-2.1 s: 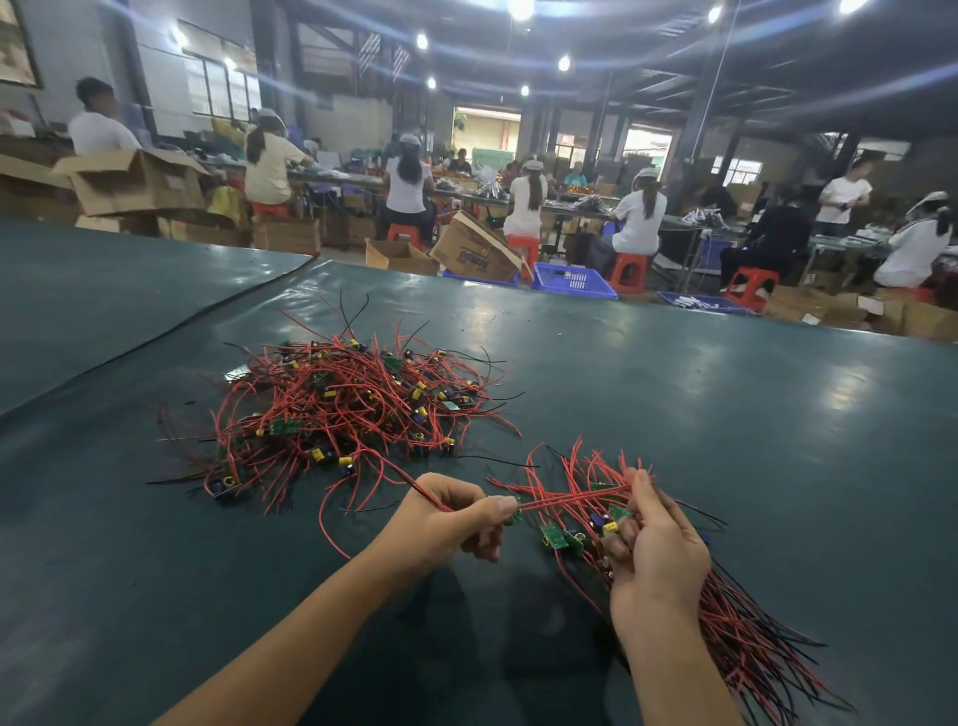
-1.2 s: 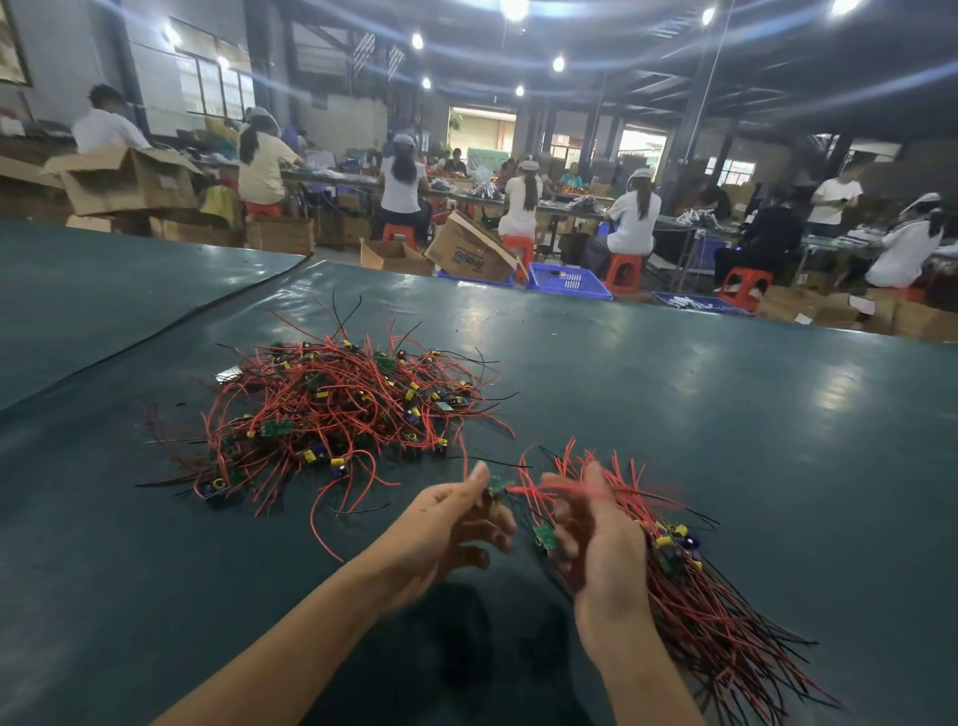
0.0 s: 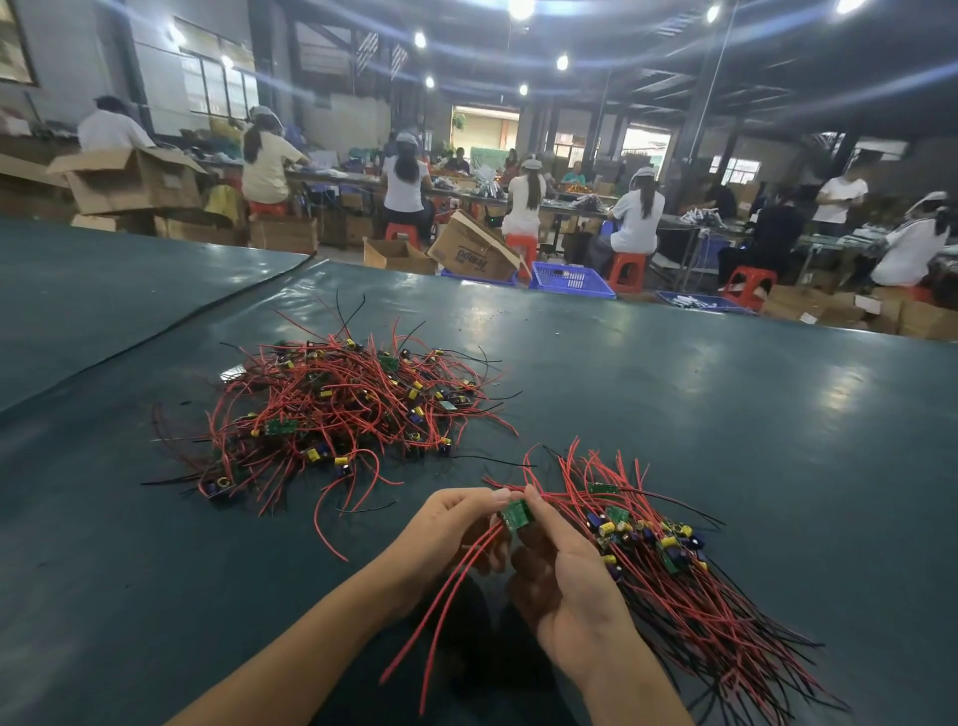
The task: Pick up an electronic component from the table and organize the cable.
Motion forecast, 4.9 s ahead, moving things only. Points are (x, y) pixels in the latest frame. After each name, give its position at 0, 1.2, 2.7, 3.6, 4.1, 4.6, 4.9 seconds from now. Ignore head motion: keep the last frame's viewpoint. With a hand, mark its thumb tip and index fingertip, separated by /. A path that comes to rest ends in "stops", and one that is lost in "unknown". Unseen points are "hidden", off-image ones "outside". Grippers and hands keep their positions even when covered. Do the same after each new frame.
small green circuit board with red and black wires: (515, 515) (524, 514) (507, 514) (534, 485) (564, 495) (595, 504) (613, 510)
small green circuit board with red and black wires: (343, 464) (343, 464) (343, 464) (343, 464) (361, 462) (380, 459) (392, 458)
left hand: (511, 495)/(527, 530) (520, 497)/(506, 561) (521, 498)/(509, 543) (509, 480)/(498, 522) (442, 462)/(433, 467) (402, 453)/(393, 463) (482, 471)/(466, 500)
right hand: (521, 492)/(489, 499) (614, 475)/(622, 493) (520, 478)/(497, 523) (547, 477)/(521, 503) (620, 505)/(609, 505) (599, 492)/(583, 484) (537, 488)/(507, 497)

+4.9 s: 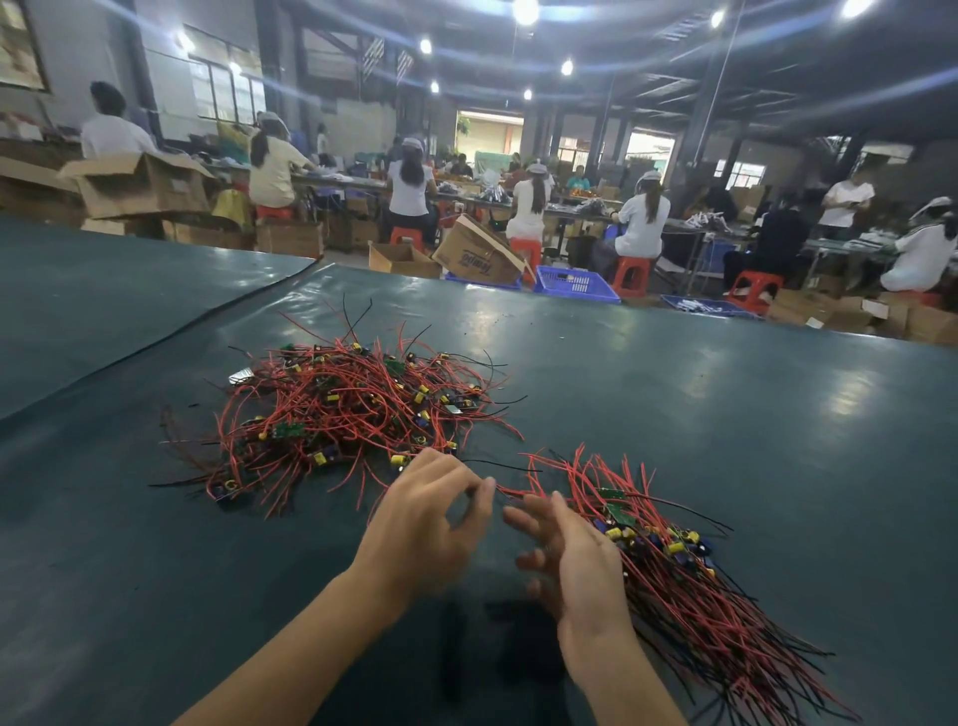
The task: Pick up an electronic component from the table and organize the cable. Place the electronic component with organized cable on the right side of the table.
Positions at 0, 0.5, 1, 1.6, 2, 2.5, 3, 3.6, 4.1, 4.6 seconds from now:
small green circuit board with red and black wires: (400, 461) (445, 495) (492, 531) (500, 513) (472, 477) (506, 486) (510, 483) (486, 489) (493, 507) (480, 489)
left hand: (489, 475)/(473, 503) (529, 509)/(496, 559) (461, 505)/(483, 491) (512, 521)/(505, 512) (469, 455)/(470, 485) (493, 483)/(508, 484) (527, 501)/(526, 481) (509, 474)/(527, 483) (529, 492)/(531, 531) (522, 474)/(510, 524)
right hand: (543, 492)/(513, 501) (506, 500)/(469, 533) (527, 492)/(494, 525) (556, 484)/(534, 470) (508, 498)/(494, 524) (536, 489)/(517, 506) (546, 479)/(519, 499) (535, 487)/(506, 499) (534, 485)/(510, 508) (612, 472)/(588, 485)

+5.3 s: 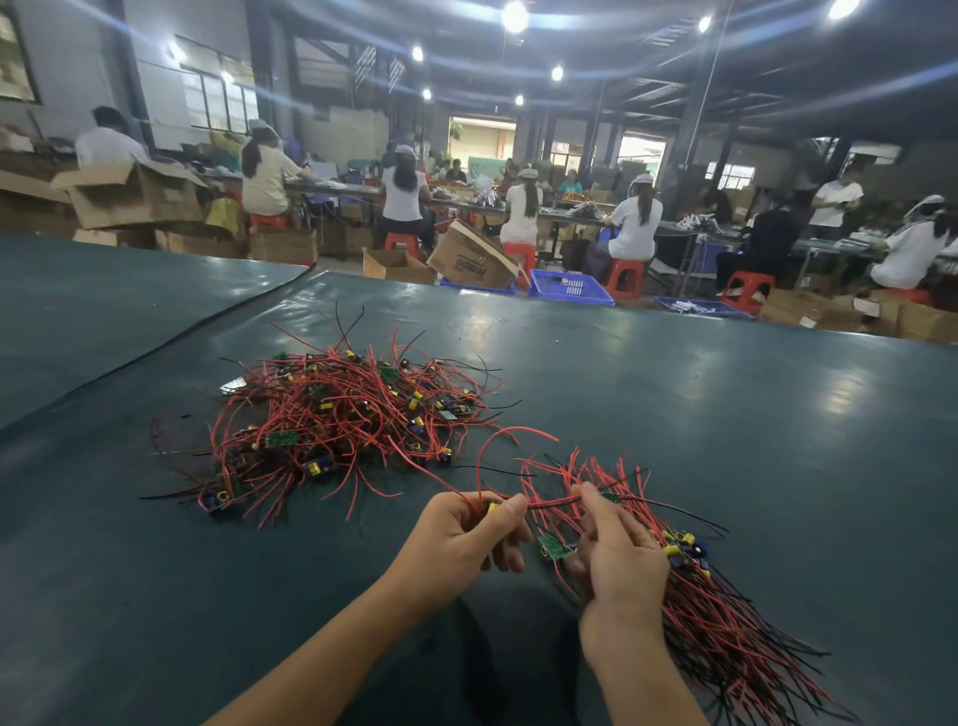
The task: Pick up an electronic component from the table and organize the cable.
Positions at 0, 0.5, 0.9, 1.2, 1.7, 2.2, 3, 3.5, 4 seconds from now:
small green circuit board with red and black wires: (495, 510) (486, 504) (447, 468) (483, 527) (532, 511) (526, 488) (494, 492) (502, 502) (507, 515)
left hand: (523, 496)/(529, 541) (511, 499)/(518, 505) (443, 440)/(469, 472) unknown
right hand: (576, 485)/(571, 497) (616, 481)/(617, 505) (625, 476)/(553, 485) (494, 509)/(480, 529) (552, 485)/(531, 492) (547, 486)/(519, 511) (608, 481)/(585, 484) (523, 491)/(490, 510) (602, 487)/(584, 490)

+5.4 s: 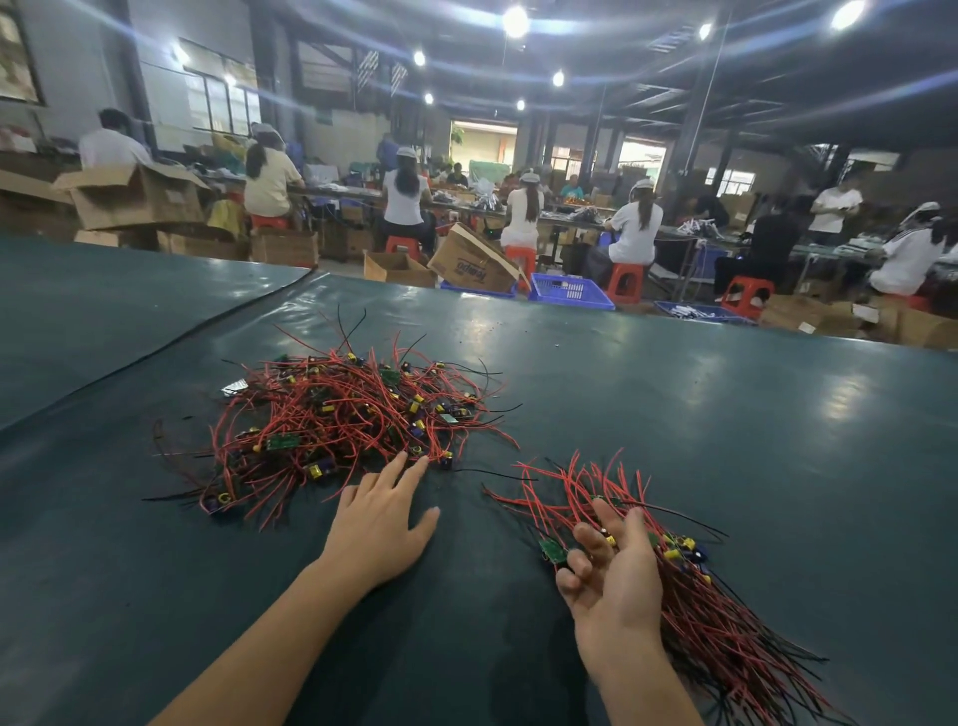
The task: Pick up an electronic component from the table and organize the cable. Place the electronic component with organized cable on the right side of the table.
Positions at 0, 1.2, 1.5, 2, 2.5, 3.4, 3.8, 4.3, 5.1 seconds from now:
small green circuit board with red and black wires: hidden (473, 501) (509, 526) (498, 536) (507, 524) (512, 534) (507, 525) (499, 514) (474, 486)
left hand: (437, 502)/(423, 448) (502, 508)/(486, 497) (513, 540)/(512, 519) (497, 505)/(505, 565) (511, 513)/(522, 536) (531, 533)/(526, 576) (529, 515)/(515, 566) (523, 504)/(516, 547) (468, 466)/(493, 505)
right hand: (631, 503)/(588, 496) (551, 490)/(517, 508) (519, 502)/(499, 518) (503, 514)/(490, 517) (510, 512)/(493, 526) (605, 489)/(593, 486) (517, 506)/(503, 522) (630, 487)/(614, 495) (629, 469)/(574, 479)

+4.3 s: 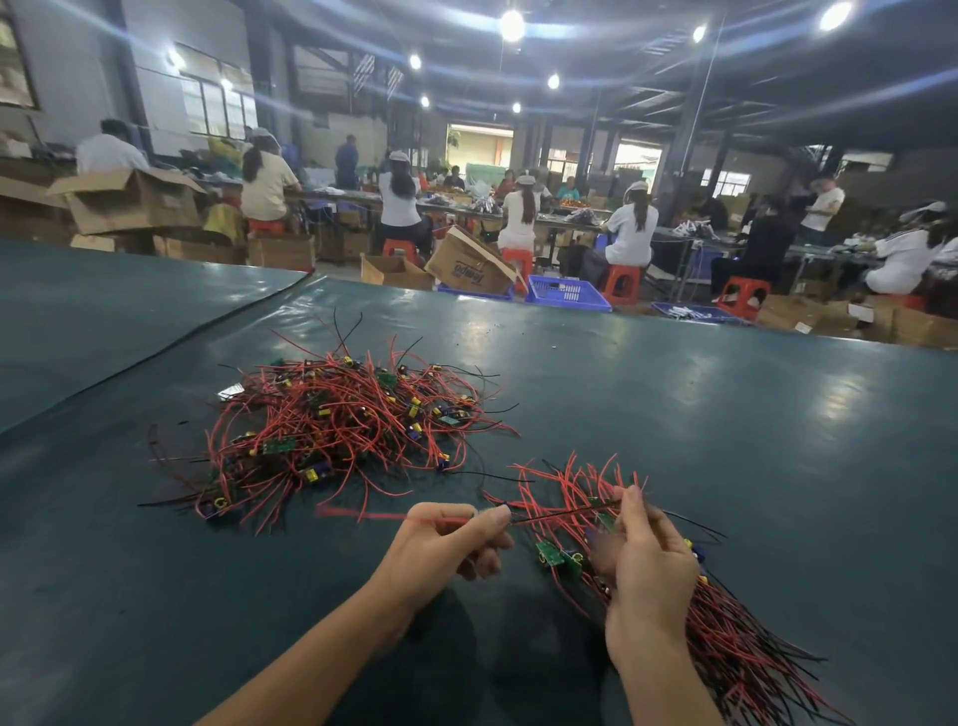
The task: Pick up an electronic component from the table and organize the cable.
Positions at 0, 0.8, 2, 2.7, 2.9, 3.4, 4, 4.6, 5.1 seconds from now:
small green circuit board with red and black wires: (495, 516) (470, 489) (495, 516) (491, 514) (506, 520) (495, 511) (565, 554) (579, 550) (576, 553)
left hand: (519, 507)/(513, 550) (464, 469)/(489, 508) (524, 511)/(524, 546) (518, 507)/(524, 543) (523, 517)/(529, 556) (519, 518)/(512, 554) (532, 585)/(538, 554) (378, 495)/(357, 449) (340, 482)/(332, 454)
right hand: (626, 488)/(610, 496) (624, 471)/(570, 481) (531, 501)/(522, 519) (511, 502)/(492, 526) (522, 501)/(501, 535) (558, 486)/(532, 510) (534, 512)/(515, 546) (555, 526)/(572, 496) (547, 524)/(563, 501)

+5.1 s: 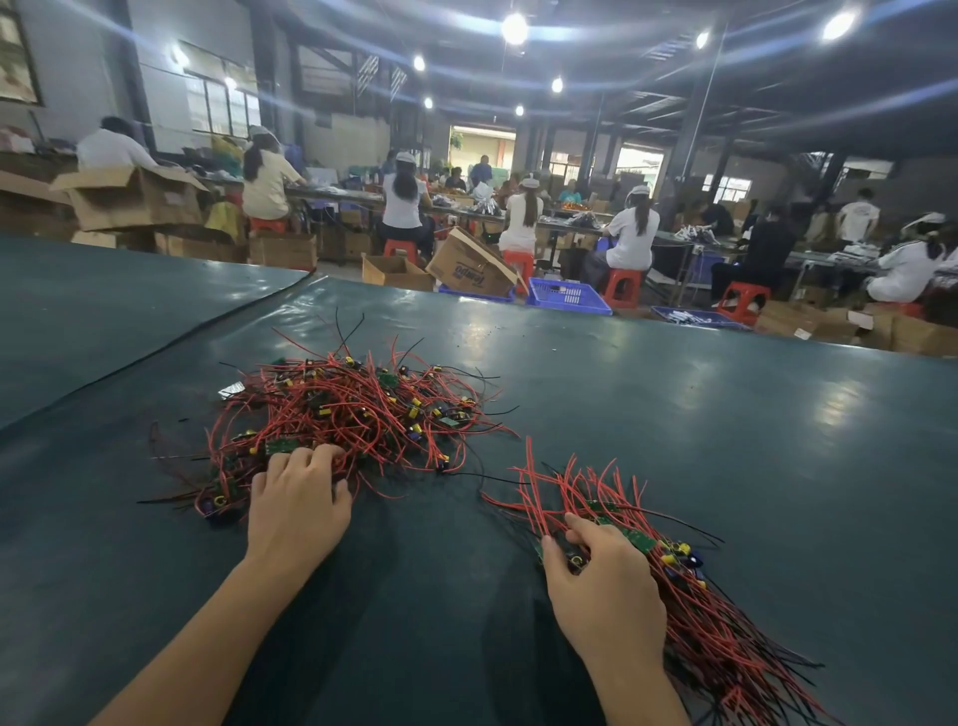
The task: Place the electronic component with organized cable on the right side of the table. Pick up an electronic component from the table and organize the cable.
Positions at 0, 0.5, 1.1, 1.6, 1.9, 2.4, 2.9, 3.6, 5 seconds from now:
small green circuit board with red and black wires: hidden (369, 496) (519, 540) (523, 540) (536, 536) (517, 529) (513, 521) (522, 526) (528, 534)
left hand: (340, 483)/(332, 454) (381, 488)/(375, 462) (519, 549)/(527, 511) (514, 557)/(526, 508) (509, 541)/(481, 548) (495, 502)/(525, 566) (494, 512)/(522, 511) (519, 508)/(519, 577) (521, 510)/(535, 573)
right hand: (547, 527)/(562, 504) (543, 527)/(556, 503) (531, 502)/(506, 545) (528, 507)/(510, 520) (545, 499)/(527, 517) (541, 500)/(529, 540) (532, 507)/(519, 518) (533, 504)/(518, 520) (542, 497)/(526, 511)

